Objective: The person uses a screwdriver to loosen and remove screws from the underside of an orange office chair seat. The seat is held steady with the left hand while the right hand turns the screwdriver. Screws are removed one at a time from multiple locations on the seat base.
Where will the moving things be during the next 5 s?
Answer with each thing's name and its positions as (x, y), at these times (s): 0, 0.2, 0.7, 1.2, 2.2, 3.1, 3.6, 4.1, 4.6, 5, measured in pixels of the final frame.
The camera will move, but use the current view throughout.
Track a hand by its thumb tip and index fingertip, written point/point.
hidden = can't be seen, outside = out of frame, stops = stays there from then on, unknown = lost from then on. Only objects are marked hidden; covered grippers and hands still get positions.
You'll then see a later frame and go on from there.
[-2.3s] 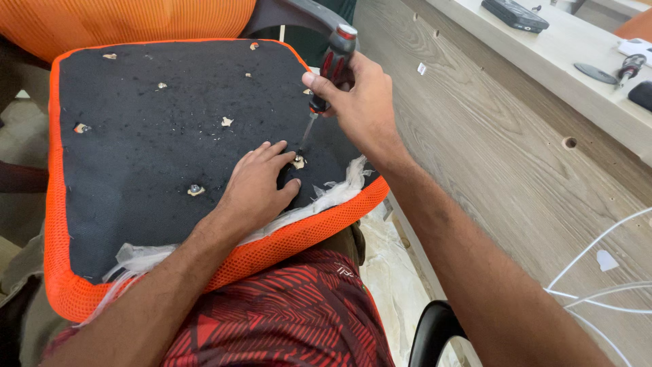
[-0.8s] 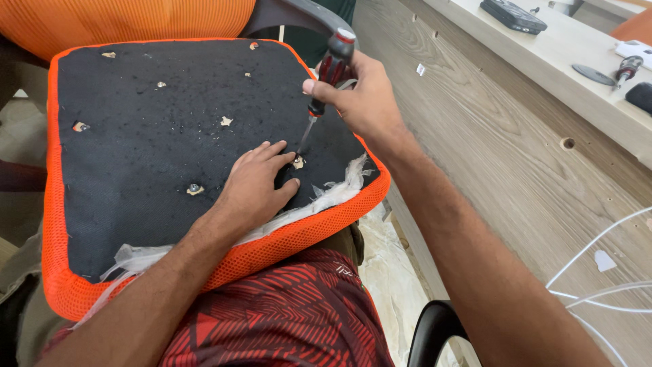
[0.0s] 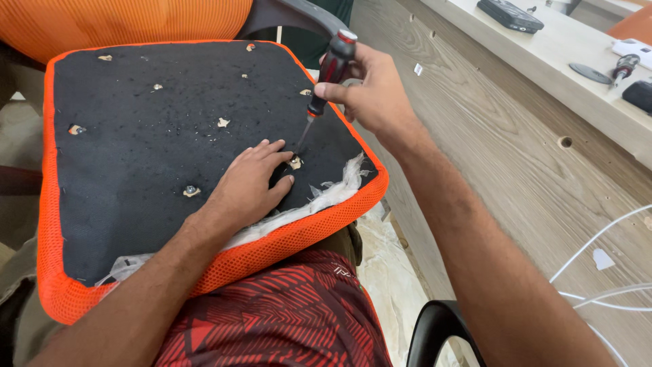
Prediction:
left hand: (289, 179)/(289, 155) (288, 180)/(289, 154) (288, 188)/(288, 175) unknown
right hand: (316, 89)/(323, 68) (310, 89)/(322, 76) (319, 92)/(322, 66) (318, 87)/(327, 85) (314, 92)/(321, 76) (318, 87)/(327, 65) (312, 93)/(328, 72) (321, 95)/(323, 67) (319, 96)/(329, 68) (331, 94)/(334, 65)

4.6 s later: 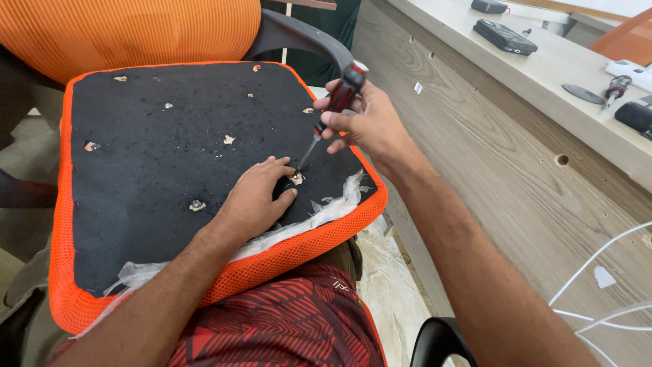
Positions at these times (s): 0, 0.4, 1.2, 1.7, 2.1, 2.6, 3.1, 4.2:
left hand: (293, 194)/(293, 172) (230, 151)/(267, 142) (293, 200)/(289, 170) stops
right hand: (321, 117)/(331, 91) (332, 115)/(335, 88) (322, 118)/(327, 92) (331, 112)/(343, 85) (331, 113)/(339, 89) (333, 105)/(350, 89) (332, 114)/(336, 90) (329, 115)/(345, 94)

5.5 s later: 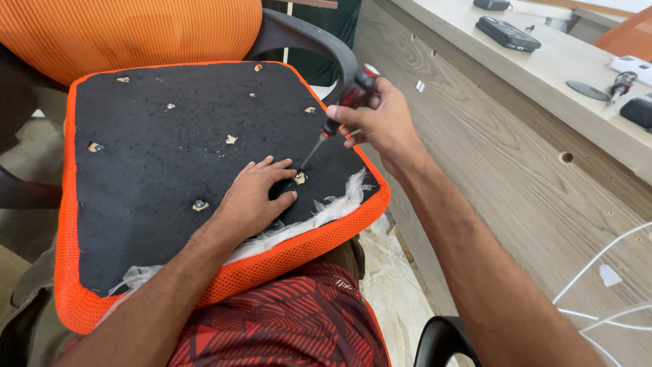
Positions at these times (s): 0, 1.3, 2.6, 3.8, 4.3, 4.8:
right hand: (334, 114)/(350, 92) (339, 112)/(353, 89) (335, 117)/(340, 94) (335, 117)/(340, 98) (331, 116)/(343, 99) (331, 116)/(334, 101)

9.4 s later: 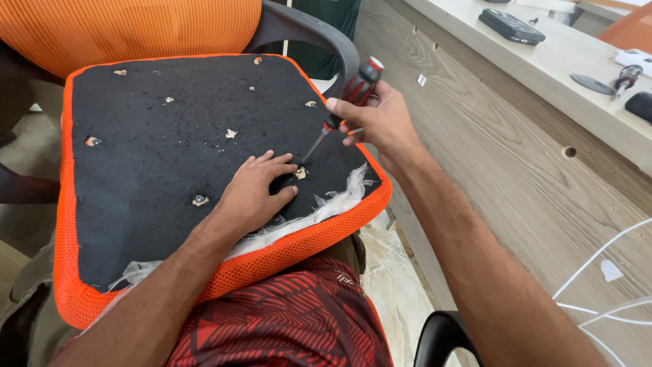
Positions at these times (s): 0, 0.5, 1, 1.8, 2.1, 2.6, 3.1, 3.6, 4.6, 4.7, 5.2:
red and black screwdriver: (343, 105) (340, 104) (345, 106) (343, 105) (341, 106) (343, 104) (352, 115) (342, 105) (340, 104) (346, 109) (342, 105)

